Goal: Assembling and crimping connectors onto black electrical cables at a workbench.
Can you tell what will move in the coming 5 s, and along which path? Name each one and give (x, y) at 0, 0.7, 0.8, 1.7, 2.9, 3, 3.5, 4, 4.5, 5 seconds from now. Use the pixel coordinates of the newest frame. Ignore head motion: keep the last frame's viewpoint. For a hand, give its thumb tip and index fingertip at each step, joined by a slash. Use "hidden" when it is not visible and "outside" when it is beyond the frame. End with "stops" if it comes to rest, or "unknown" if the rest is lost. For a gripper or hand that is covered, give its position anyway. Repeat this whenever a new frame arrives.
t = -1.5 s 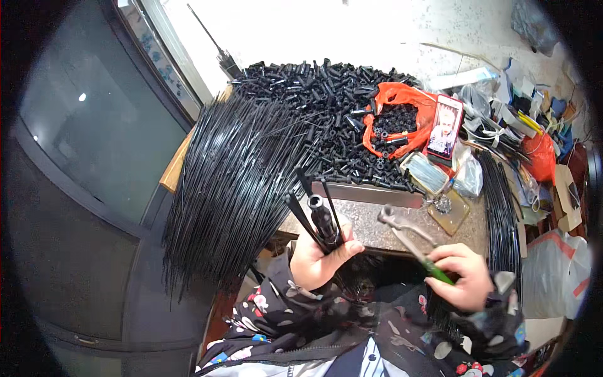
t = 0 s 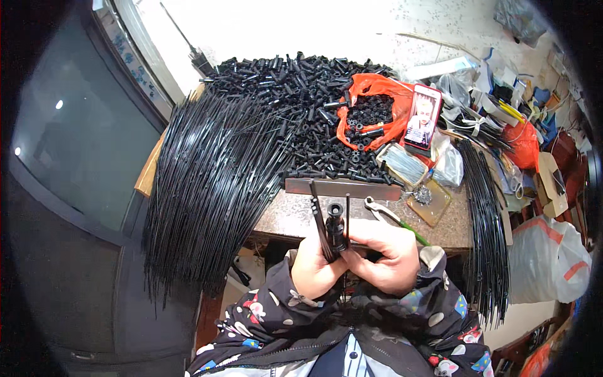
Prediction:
bundle of black ribs joined to a tubular connector: (335, 236) (327, 216) (333, 208) (304, 208) (302, 224) (302, 225) (303, 225) (303, 224) (303, 226) (308, 228)
thin metal pin: hidden hidden hidden (357, 236) (347, 264) stops
left hand: (350, 257)/(356, 233) (356, 222)/(337, 212) (364, 219)/(345, 208) (356, 236)/(329, 190) (350, 250)/(317, 220) (350, 250)/(317, 221) (351, 248)/(318, 219) (353, 240)/(323, 226) (341, 227)/(329, 233) (340, 227)/(332, 235)
right hand: (352, 252)/(339, 222) (431, 176)/(434, 176) (423, 178)/(428, 181) (374, 253)/(366, 229) (351, 271)/(336, 247) (350, 272)/(336, 248) (351, 270)/(337, 247) (346, 275)/(334, 250) (343, 274)/(337, 251) (349, 266)/(341, 244)

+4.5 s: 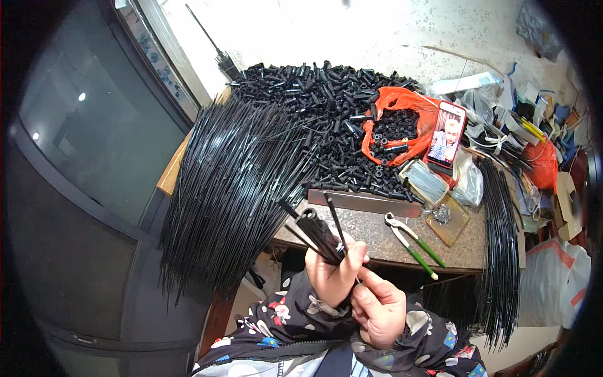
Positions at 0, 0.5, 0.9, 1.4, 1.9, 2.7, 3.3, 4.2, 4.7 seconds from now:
bundle of black ribs joined to a tubular connector: (323, 240) (328, 242) (333, 240) (348, 249) (317, 244) (312, 246) (313, 247) (313, 246) (318, 256)
thin metal pin: (358, 281) (360, 278) (365, 279) (351, 270) (338, 260) (345, 275) (352, 286) (348, 287) (348, 295)
left hand: (360, 245)/(348, 249) (359, 244)/(351, 250) (364, 257)/(343, 233) (381, 277)/(380, 245) (348, 285)/(336, 226) (356, 276)/(330, 242) (356, 277)/(329, 220) (357, 270)/(336, 237) (353, 262)/(334, 247)
right hand: (357, 289)/(354, 266) (364, 281)/(359, 260) (371, 287)/(356, 268) (358, 256)/(362, 234) (363, 289)/(347, 260) (355, 295)/(340, 275) (356, 294)/(339, 273) (355, 294)/(340, 272) (356, 302)/(344, 276)

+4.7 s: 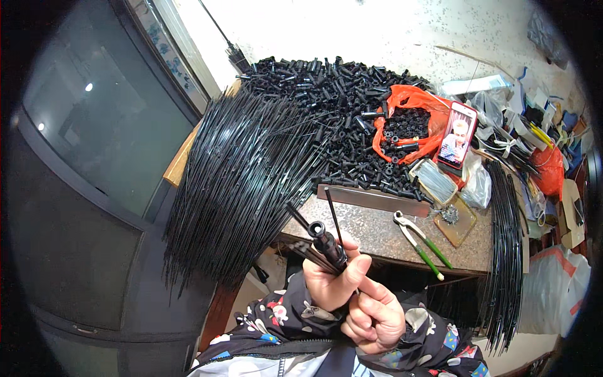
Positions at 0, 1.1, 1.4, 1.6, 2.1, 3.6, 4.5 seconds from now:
thin metal pin: (358, 292) (359, 295) hidden hidden hidden (370, 294) hidden
left hand: (365, 259)/(347, 243) (367, 260)/(358, 251) (375, 274)/(358, 232) (373, 296)/(356, 233) (376, 284)/(352, 249) (375, 290)/(358, 242) (368, 267)/(372, 241)
right hand: (366, 299)/(356, 273) (368, 302)/(357, 273) (367, 298)/(355, 275) (375, 298)/(364, 275) (371, 299)/(360, 280) (372, 303)/(358, 281) (484, 179)/(488, 174)

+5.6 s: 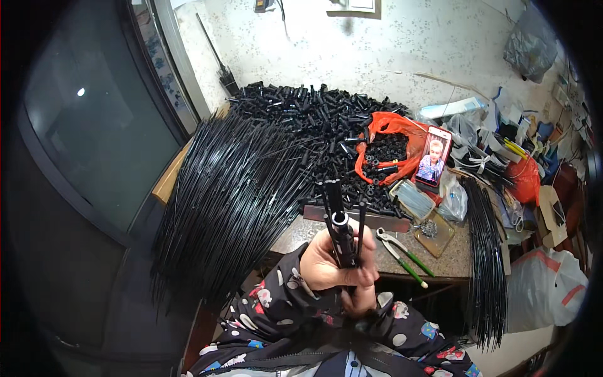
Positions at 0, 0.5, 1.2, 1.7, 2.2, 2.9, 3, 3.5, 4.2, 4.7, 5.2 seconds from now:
green-handled pincers: (402, 255) (399, 254) (383, 273) (381, 281) (382, 311) (382, 286) (398, 274) (435, 217) (411, 223) (403, 222) (435, 214)
bundle of black ribs joined to a tubular connector: (345, 245) (328, 248) (327, 243) (327, 251) (360, 273) (335, 251) (332, 249) (340, 257) (337, 251) (342, 274) (340, 271)
left hand: (371, 277)/(368, 243) (360, 273)/(352, 232) (360, 276)/(341, 214) (356, 284)/(348, 229) (357, 314)/(381, 257) (376, 285)/(361, 238) (375, 281)/(360, 237) (373, 280)/(361, 247) (367, 273)/(359, 244) (367, 290)/(363, 267) (368, 290)/(364, 265)
right hand: (336, 284)/(345, 261) (402, 278)/(406, 259) (402, 308)/(404, 291) (410, 309)/(405, 295) (411, 330)/(402, 341) (388, 324)/(381, 307) (396, 313)/(403, 305) (435, 239)/(439, 229) (427, 234)/(427, 228) (423, 233)/(424, 230) (434, 232)/(441, 224)

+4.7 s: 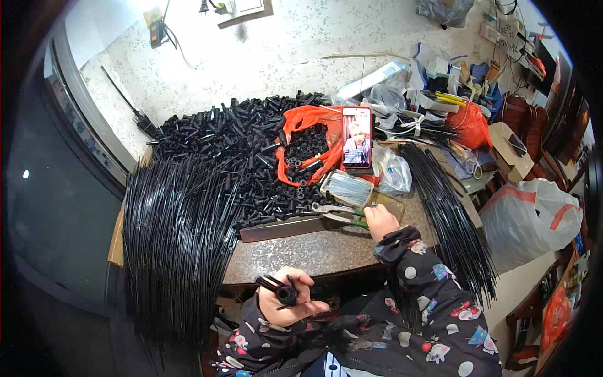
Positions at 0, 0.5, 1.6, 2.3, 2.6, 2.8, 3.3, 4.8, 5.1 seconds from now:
green-handled pincers: (345, 214) (377, 196) (379, 225) (318, 307) (323, 312) (333, 308) (333, 297) (350, 247) (350, 247)
bundle of black ribs joined to a tubular connector: (285, 295) (282, 293) (311, 284) (248, 278) (260, 280) (269, 282) (259, 276) (360, 299) (361, 299)
left hand: (317, 303)/(305, 283) (318, 304)/(305, 280) (347, 299)/(317, 248) (293, 307)/(269, 246) (303, 299)/(284, 269) (301, 291)/(285, 280) (304, 292)/(279, 267) (259, 296)/(278, 298) (324, 302)/(334, 309)
right hand: (371, 217)/(371, 215) (383, 213)/(386, 203) (323, 286)/(336, 272) (338, 328)/(327, 318) (344, 330)/(321, 312) (354, 330)/(332, 314) (343, 326)/(326, 297) (509, 255)/(484, 226) (424, 301)/(393, 277)

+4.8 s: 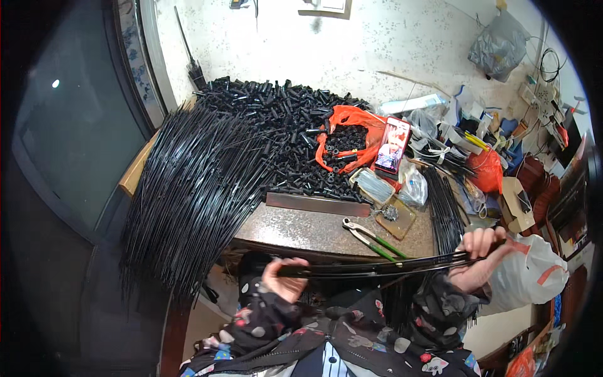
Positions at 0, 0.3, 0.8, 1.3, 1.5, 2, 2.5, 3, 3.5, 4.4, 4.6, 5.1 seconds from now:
bundle of black ribs joined to a tubular connector: (377, 269) (368, 280) (349, 257) (359, 227) (360, 227) (349, 242) (320, 269) (329, 266) (352, 246) (338, 276) (336, 264) (329, 252)
small black ring cap: hidden hidden hidden hidden hidden hidden (330, 239) (343, 243) (358, 223) (340, 255) (329, 244) (326, 240)
left hand: (274, 255)/(292, 261) (323, 285)/(328, 295) (350, 245)/(342, 242) (335, 182)/(328, 179) (335, 181)/(327, 178) (338, 198)/(344, 187) (316, 237)/(328, 230) (331, 251)/(340, 239) (351, 231)/(347, 222) (330, 254)/(356, 256) (315, 237)/(340, 245) (312, 235)/(332, 243)
right hand: (503, 254)/(486, 226) (441, 260)/(416, 243) (362, 236)/(360, 231) (382, 194)/(377, 193) (378, 199)/(375, 196) (368, 221)/(365, 219) (338, 249)/(341, 239) (347, 249)/(334, 239) (361, 232)/(358, 218) (341, 271)/(340, 221) (339, 255)/(353, 222) (348, 253)/(353, 226)

